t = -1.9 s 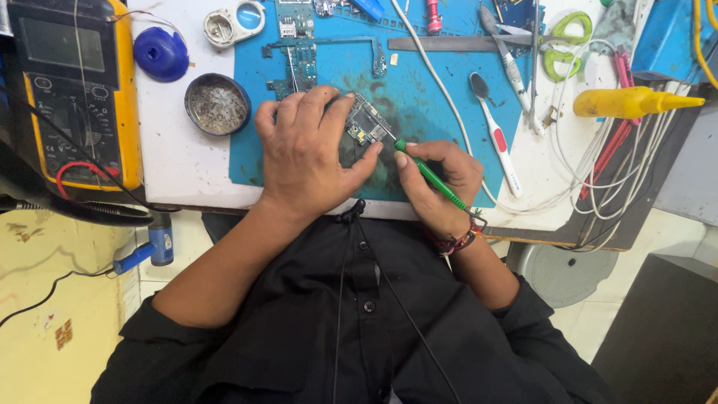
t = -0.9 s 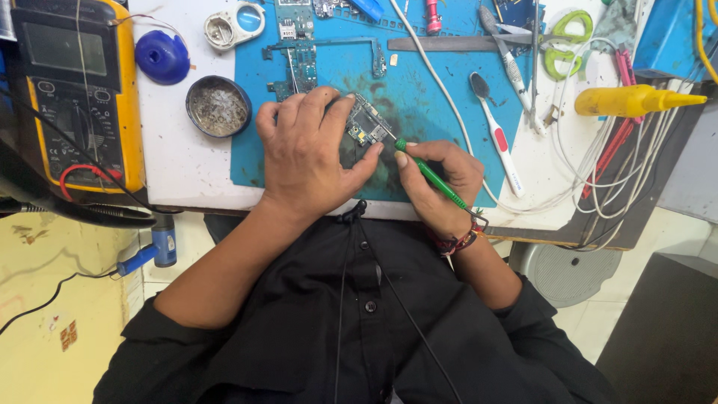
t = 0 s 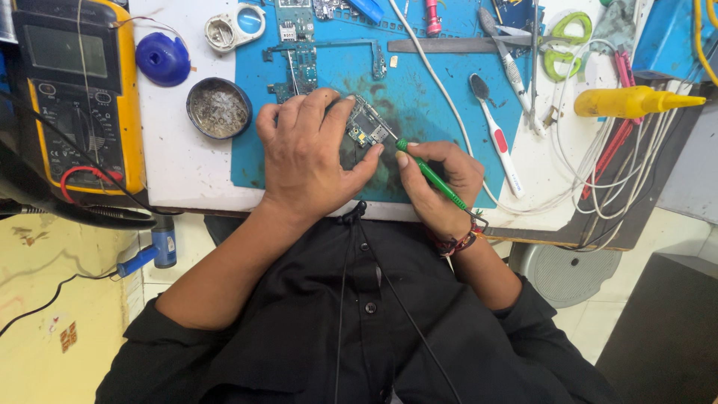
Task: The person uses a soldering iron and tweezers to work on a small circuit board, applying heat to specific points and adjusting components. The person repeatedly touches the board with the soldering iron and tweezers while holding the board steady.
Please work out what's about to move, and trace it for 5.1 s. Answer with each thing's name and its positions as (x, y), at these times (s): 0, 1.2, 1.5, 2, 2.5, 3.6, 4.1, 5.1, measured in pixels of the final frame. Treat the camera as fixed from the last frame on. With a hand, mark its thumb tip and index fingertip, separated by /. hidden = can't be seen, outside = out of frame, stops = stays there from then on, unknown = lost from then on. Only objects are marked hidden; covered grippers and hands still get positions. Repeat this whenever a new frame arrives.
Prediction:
right hand: (404, 154)/(413, 148) (420, 147)/(429, 138) (416, 150)/(424, 142) (416, 151)/(427, 148) (408, 157)/(418, 153) stops

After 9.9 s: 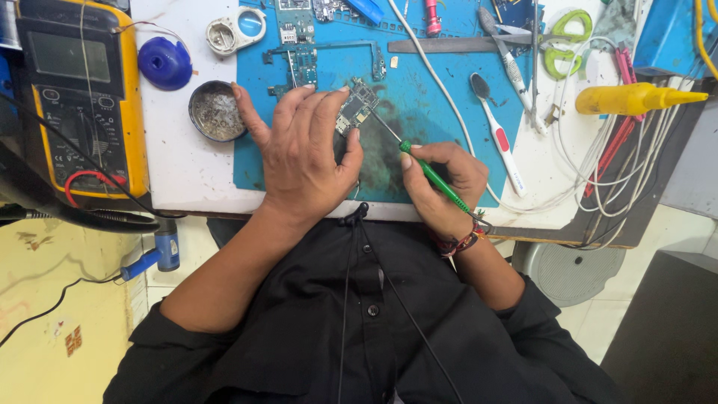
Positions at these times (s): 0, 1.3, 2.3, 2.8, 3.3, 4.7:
green soldering iron: (432, 175) (439, 164) (454, 164) (474, 145) (527, 129) (421, 171)
small dark circuit board: (356, 105) (353, 108) (359, 118) stops
left hand: (356, 133)/(343, 92) (356, 133)/(340, 93) (365, 148)/(342, 95) stops
right hand: (410, 155)/(417, 150) (421, 146)/(429, 138) (432, 141)/(439, 136) (451, 116)/(460, 112) (506, 97)/(511, 97) (400, 152)/(408, 148)

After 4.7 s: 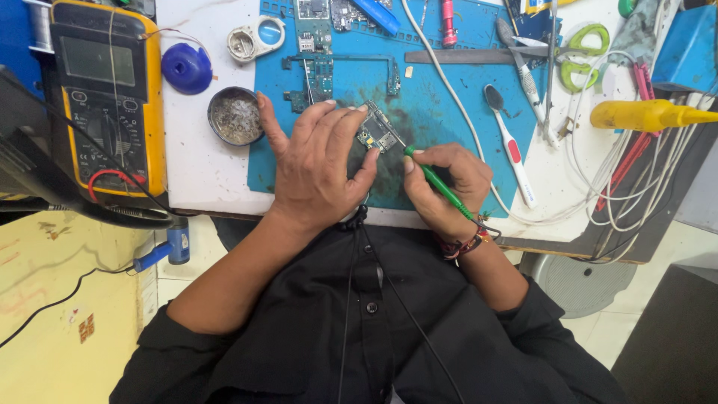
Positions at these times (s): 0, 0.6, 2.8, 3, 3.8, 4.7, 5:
green soldering iron: (433, 178) (434, 179) (455, 165) (457, 162) (461, 162) (460, 163) (454, 166)
right hand: (412, 159)/(420, 155) (413, 158)/(421, 154) (432, 141)/(442, 136) (436, 141)/(446, 134) (442, 142)/(452, 132) (439, 144)/(449, 134) (433, 147)/(443, 138)

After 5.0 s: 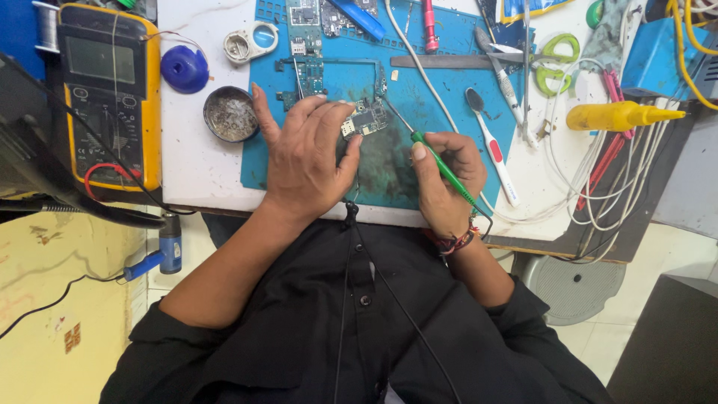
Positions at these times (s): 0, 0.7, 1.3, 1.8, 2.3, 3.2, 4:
green soldering iron: (440, 166) (432, 184) (431, 186) (431, 188) (429, 186) (429, 186) (439, 178)
right hand: (420, 149)/(429, 140) (413, 165)/(422, 160) (411, 166)/(419, 162) (412, 168)/(420, 165) (410, 167)/(417, 167) (410, 166)/(417, 165) (420, 157)/(430, 154)

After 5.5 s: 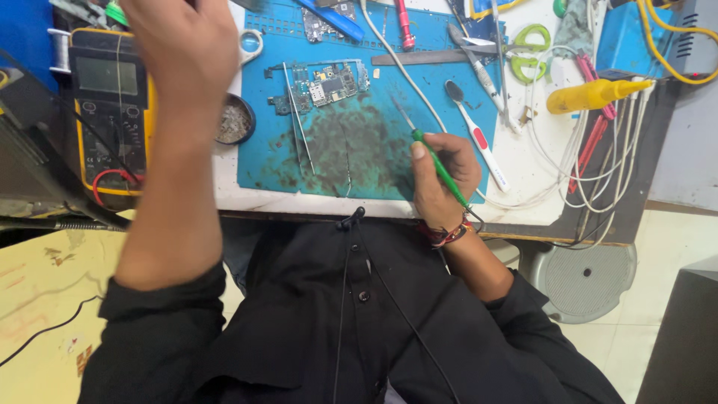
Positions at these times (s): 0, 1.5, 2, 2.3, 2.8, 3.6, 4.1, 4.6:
green soldering iron: (438, 165) (426, 173) stops
left hand: outside (349, 135)/(349, 108) (345, 140)/(357, 117) (345, 142)/(357, 117) (347, 143)/(359, 118) (353, 145)/(359, 118) stops
right hand: (420, 147)/(430, 139) (406, 156)/(413, 152) stops

